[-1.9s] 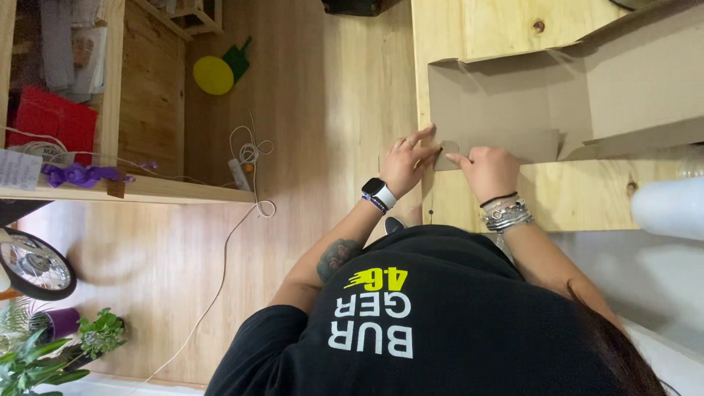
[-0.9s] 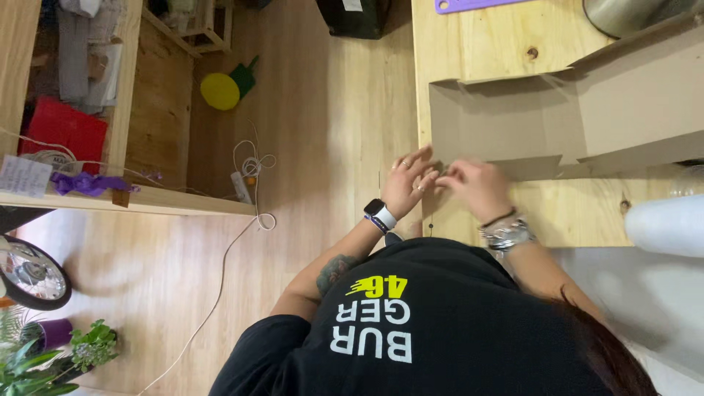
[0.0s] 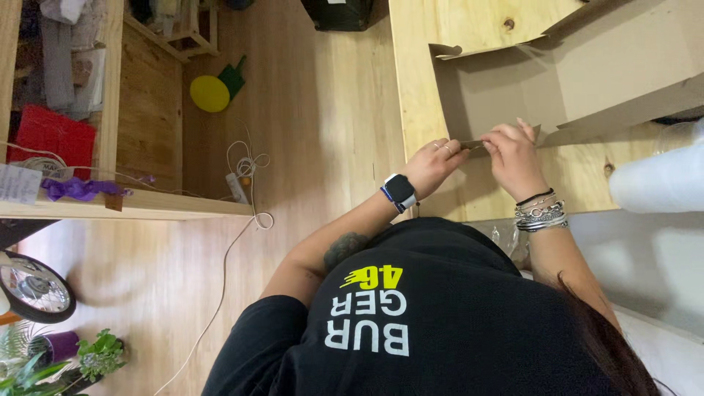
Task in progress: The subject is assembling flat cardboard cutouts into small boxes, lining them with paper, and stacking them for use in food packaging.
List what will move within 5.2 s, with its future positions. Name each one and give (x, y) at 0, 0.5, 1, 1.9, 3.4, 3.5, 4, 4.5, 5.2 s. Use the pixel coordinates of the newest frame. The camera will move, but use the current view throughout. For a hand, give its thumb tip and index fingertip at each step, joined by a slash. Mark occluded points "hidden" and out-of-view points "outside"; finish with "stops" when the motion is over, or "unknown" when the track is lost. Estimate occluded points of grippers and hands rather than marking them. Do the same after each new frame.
brown cardboard box: (561, 84) (555, 87) (500, 96) (459, 101) (456, 102) (460, 100) (456, 103) (460, 108) (505, 106)
left hand: (460, 155)/(464, 155) (466, 155)/(468, 155) (405, 163)/(406, 147) (458, 187)/(466, 177) (481, 185)/(475, 181) (481, 185)/(475, 180) (468, 176)/(470, 169) (430, 161)/(432, 153) (470, 170)/(477, 171)
right hand: (483, 142)/(480, 140) (488, 151)/(478, 145) (454, 201)/(446, 200) (530, 176)/(570, 140) (492, 202)/(489, 195) (490, 202)/(487, 194) (513, 201)/(510, 194) (482, 168)/(484, 155) (495, 171)/(487, 162)

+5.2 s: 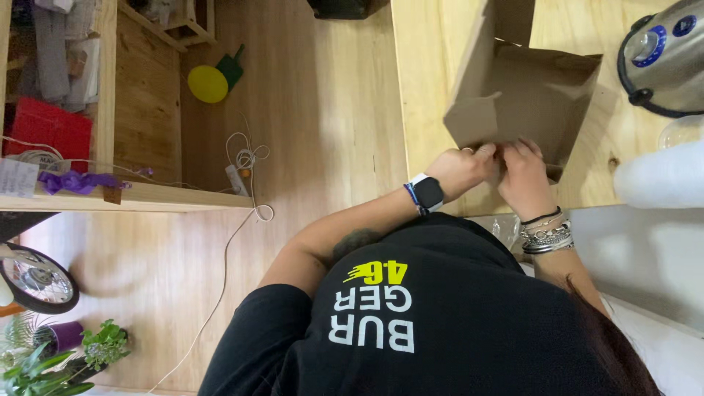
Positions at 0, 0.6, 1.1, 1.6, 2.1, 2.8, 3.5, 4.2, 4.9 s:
brown cardboard box: (517, 93) (537, 78) (502, 100) (511, 113) (542, 89) (542, 97) (553, 89) (543, 72) (536, 78)
left hand: (478, 159)/(486, 161) (491, 165)/(494, 166) (390, 145)/(388, 135) (400, 128)/(411, 95) (453, 146)/(458, 142) (464, 149)/(466, 140) (497, 144)/(493, 143) (501, 143)/(500, 139) (495, 150)/(490, 139)
right hand: (505, 161)/(497, 152) (503, 159)/(496, 150) (510, 196)/(514, 196) (487, 212)/(490, 199) (512, 174)/(520, 159) (457, 192)/(474, 164) (517, 175)/(520, 167) (501, 167)/(501, 154) (506, 165)/(536, 156)

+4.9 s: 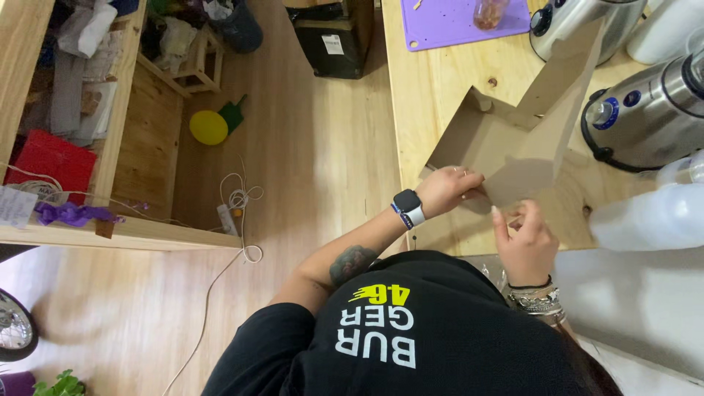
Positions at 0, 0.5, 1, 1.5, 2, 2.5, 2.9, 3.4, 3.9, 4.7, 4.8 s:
brown cardboard box: (515, 137) (503, 148) (503, 150) (506, 150) (505, 147) (502, 145) (489, 150) (493, 160) (480, 172) (503, 192) (504, 189)
left hand: (483, 197)/(479, 187) (494, 197)/(493, 182) (497, 205)/(496, 200) (487, 196)/(495, 192) (479, 192)/(484, 191) (481, 200)/(483, 194) (480, 204)/(496, 200) (420, 171)/(428, 155) (429, 163)/(414, 119) (461, 207)/(454, 151) (463, 201)/(455, 150)
right hand: (494, 211)/(520, 203) (508, 216)/(526, 202) (516, 198)/(502, 193) (507, 198)/(484, 183) (488, 197)/(470, 185) (485, 195)/(489, 173) (489, 205)/(543, 177) (524, 214)/(575, 174) (564, 172)/(611, 127) (481, 182)/(494, 199) (499, 168)/(504, 196)

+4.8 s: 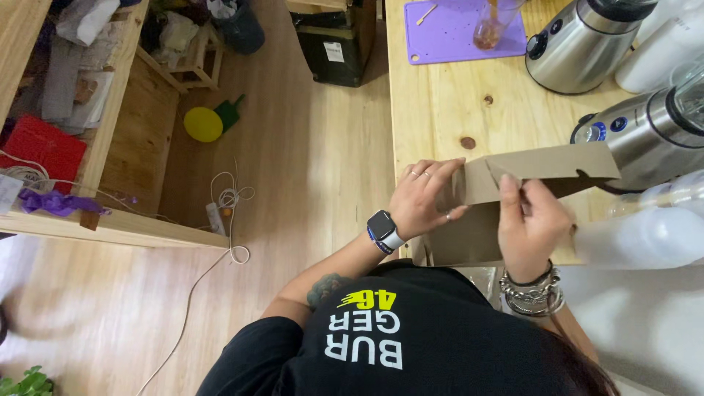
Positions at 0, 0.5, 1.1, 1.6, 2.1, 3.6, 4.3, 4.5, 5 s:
brown cardboard box: (506, 198) (505, 188) (506, 191) (517, 200) (513, 203) (488, 183) stops
left hand: (464, 208)/(461, 157) (466, 197)/(459, 154) (460, 206)/(456, 162) (466, 210)/(465, 169) (462, 207)/(458, 165) (423, 216)/(417, 198) (400, 234)/(394, 235) (340, 207)/(344, 201) (282, 171)/(284, 168)
right hand: (503, 177)/(507, 205) (500, 174)/(513, 196) (479, 186)/(489, 197) (468, 194)/(513, 179) (477, 195)/(488, 205) (506, 273)/(511, 250) (427, 272)/(423, 270) (372, 229)/(368, 223) (318, 162)/(327, 134)

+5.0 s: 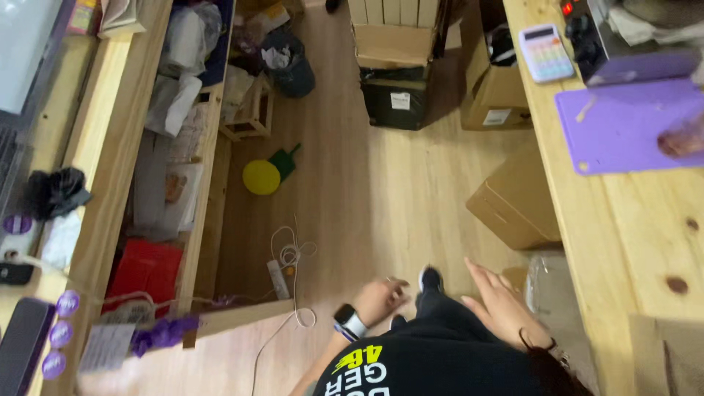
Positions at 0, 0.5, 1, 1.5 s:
left hand: (410, 298)/(408, 289) (375, 183)/(370, 179) (384, 75)/(384, 72) outside
right hand: (463, 298)/(467, 259) (469, 107)/(479, 96) outside outside

